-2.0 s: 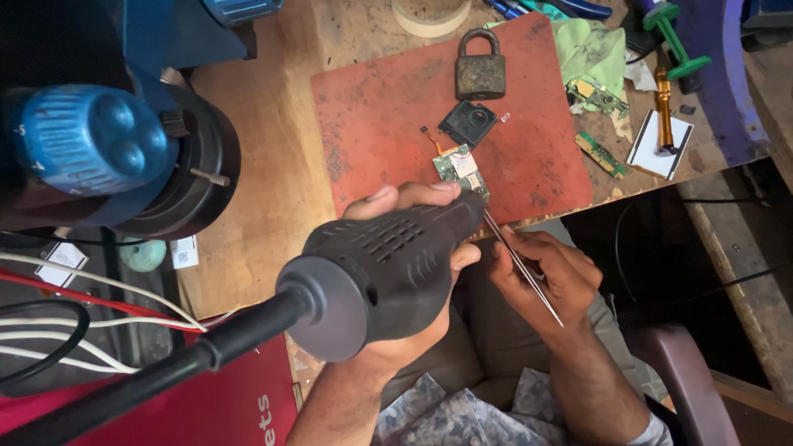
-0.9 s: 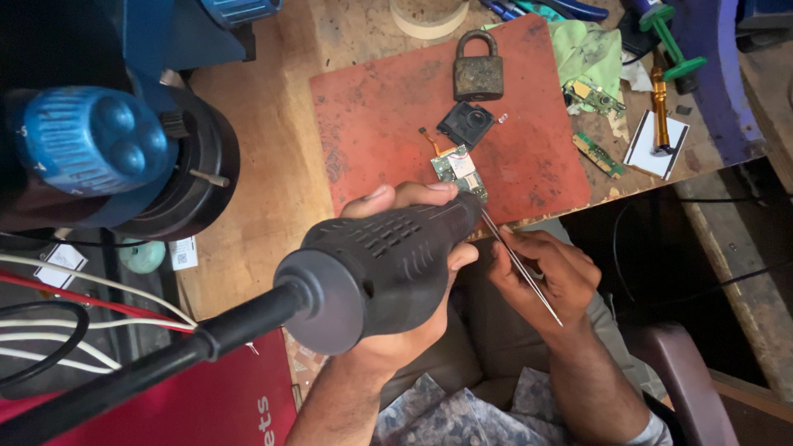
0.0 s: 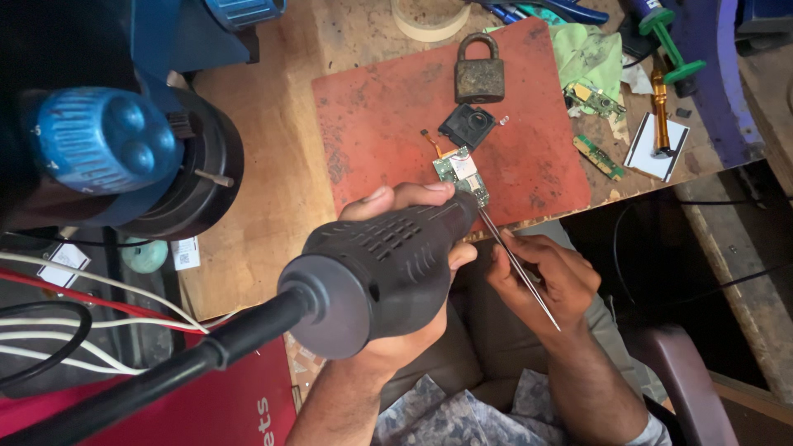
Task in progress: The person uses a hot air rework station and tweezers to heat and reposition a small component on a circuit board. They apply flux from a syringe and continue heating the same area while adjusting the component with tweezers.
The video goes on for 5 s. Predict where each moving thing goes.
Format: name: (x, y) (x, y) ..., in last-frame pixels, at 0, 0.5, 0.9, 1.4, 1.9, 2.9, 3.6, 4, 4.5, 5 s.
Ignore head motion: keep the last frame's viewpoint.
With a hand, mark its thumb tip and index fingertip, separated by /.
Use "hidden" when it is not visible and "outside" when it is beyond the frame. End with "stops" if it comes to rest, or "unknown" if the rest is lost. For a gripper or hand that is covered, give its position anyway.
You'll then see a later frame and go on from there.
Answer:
black hot air gun handpiece: (378, 268) (380, 267) (380, 269) (377, 270) (380, 272) (376, 290) (373, 293) (370, 293) (359, 291) (358, 286)
metal tweezers: (518, 268) (518, 267) (519, 267) (520, 266) (519, 265) (660, 98) (625, 87) (664, 86) (654, 272) (629, 302)
flux syringe with green plunger: (660, 27) (660, 27) (660, 27) (660, 27) (660, 27) (652, 26) (651, 53) (651, 71) (584, 248) (563, 273)
left hand: (465, 257)/(385, 195) (468, 252)/(388, 198) (469, 255)/(387, 196) (470, 256)/(384, 198) (467, 261)/(386, 198) (475, 276)/(392, 211) (472, 272)/(387, 213) (471, 282)/(386, 210) (462, 261)/(375, 203) (457, 266)/(370, 196)
right hand: (493, 247)/(516, 245) (492, 244)/(513, 244) (493, 243)/(514, 244) (497, 245)/(518, 240) (494, 246)/(517, 242) (684, 102)/(678, 76) (608, 102)/(616, 83) (656, 90)/(656, 70) (597, 283)/(623, 248) (578, 311)/(595, 284)

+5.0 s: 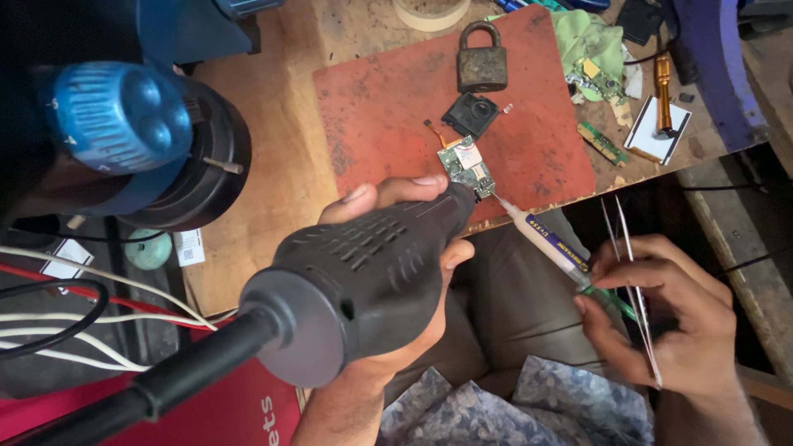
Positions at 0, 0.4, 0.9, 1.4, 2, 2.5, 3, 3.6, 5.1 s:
metal tweezers: (633, 291) (630, 291) (627, 293) (624, 292) (622, 292) (622, 295) (622, 296) (650, 295) (528, 252)
flux syringe with green plunger: (564, 258) (560, 258) (558, 259) (555, 259) (554, 258) (554, 258) (554, 259) (574, 259) (665, 9)
right hand: (581, 302)/(598, 274) (577, 304)/(595, 278) (574, 304)/(594, 282) (572, 302)/(593, 283) (570, 301)/(592, 283) (569, 303)/(592, 286) (568, 303)/(592, 287) (589, 305)/(616, 285) (505, 239)/(520, 218)

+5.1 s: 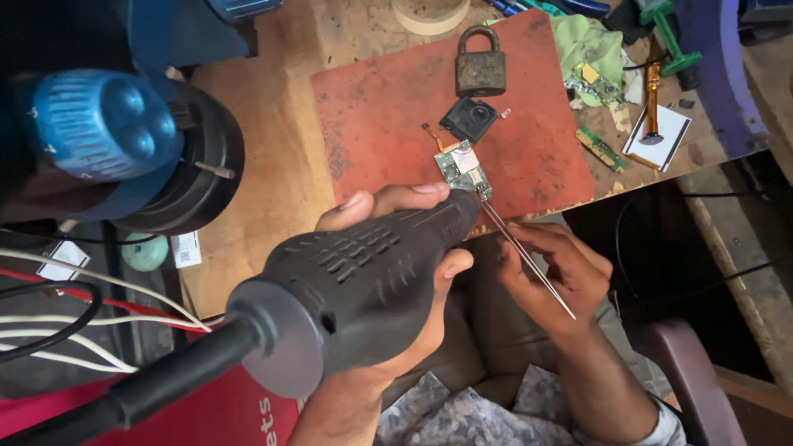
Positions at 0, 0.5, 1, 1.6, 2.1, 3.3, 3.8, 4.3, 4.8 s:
black hot air gun handpiece: (352, 285) (360, 265) (385, 262) (377, 263) (383, 261) stops
left hand: (462, 252)/(371, 202) (460, 250)/(370, 201) (475, 246)/(385, 201) (470, 247)/(386, 199) (471, 248)/(384, 192) (473, 249)/(387, 201) (476, 246)/(392, 198) (473, 244)/(387, 193) (472, 246)/(382, 194)
right hand: (504, 244)/(519, 223) (498, 240)/(514, 228) (498, 245)/(512, 227) (497, 243)/(513, 236) stops

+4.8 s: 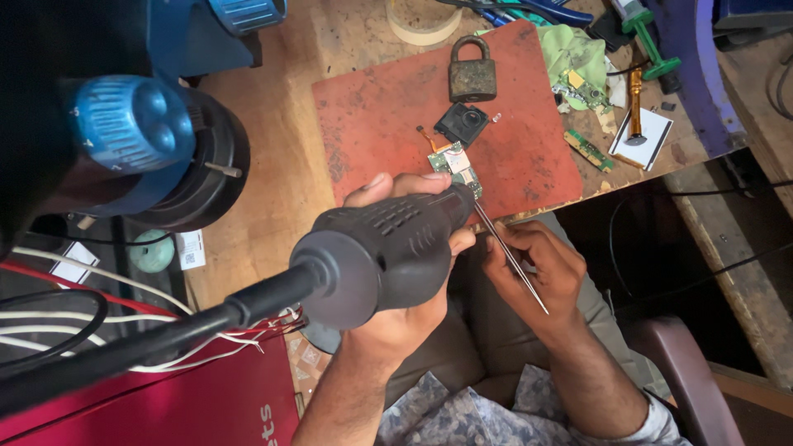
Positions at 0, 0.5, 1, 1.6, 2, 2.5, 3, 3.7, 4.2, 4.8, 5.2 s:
black hot air gun handpiece: (383, 250) (385, 243) (389, 238) (389, 236) (370, 235) (360, 233) (357, 229) (344, 235) stops
left hand: (464, 235)/(379, 186) (465, 242)/(382, 164) (472, 235)/(385, 171) (469, 232)/(381, 171) (450, 228)/(361, 174) (441, 231)/(352, 178) (435, 229)/(346, 181) (432, 234)/(337, 187) (433, 237)/(341, 187) (433, 237)/(344, 192) (437, 239)/(346, 192)

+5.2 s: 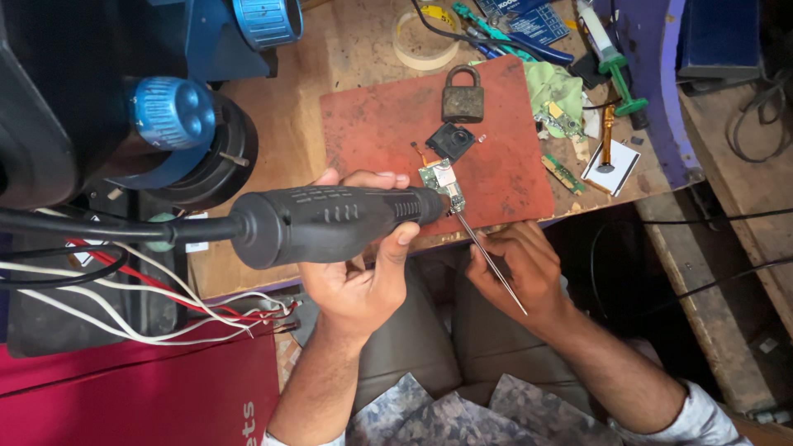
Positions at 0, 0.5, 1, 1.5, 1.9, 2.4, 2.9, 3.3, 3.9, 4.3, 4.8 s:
black hot air gun handpiece: (335, 222) (347, 219) (346, 221) (345, 222) (348, 220) (357, 215) (362, 219) stops
left hand: (411, 229)/(336, 180) (418, 228)/(342, 176) (417, 229)/(344, 178) (417, 230)/(344, 178) (420, 229)/(347, 177) (425, 226)/(357, 175) (428, 228)/(358, 174) (429, 227)/(359, 173) (433, 231)/(364, 177) stops

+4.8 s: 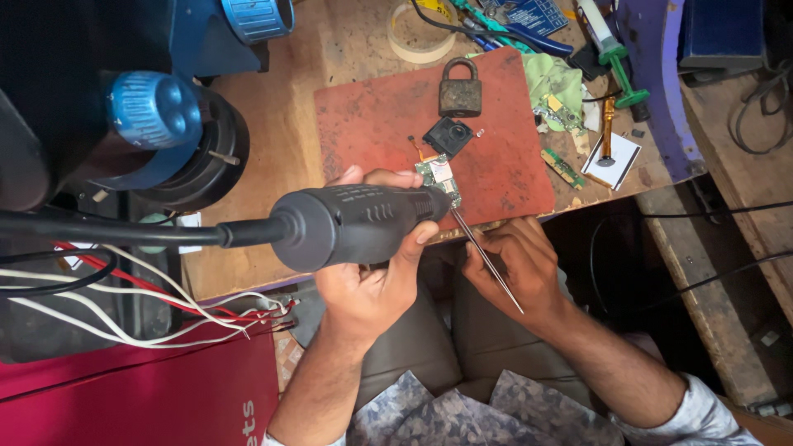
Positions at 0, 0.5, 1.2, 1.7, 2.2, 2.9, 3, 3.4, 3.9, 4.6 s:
black hot air gun handpiece: (359, 222) (360, 223) (359, 226) (359, 226) (361, 223) (356, 213) (354, 187) (357, 125) (360, 83) (345, 103)
left hand: (430, 227)/(356, 176) (432, 227)/(355, 172) (430, 230)/(355, 172) (431, 229)/(356, 171) (430, 227)/(356, 170) (434, 219)/(364, 149) (433, 209)/(365, 136) (443, 138)/(413, 120) (432, 117)/(413, 95) (410, 135)/(400, 111)

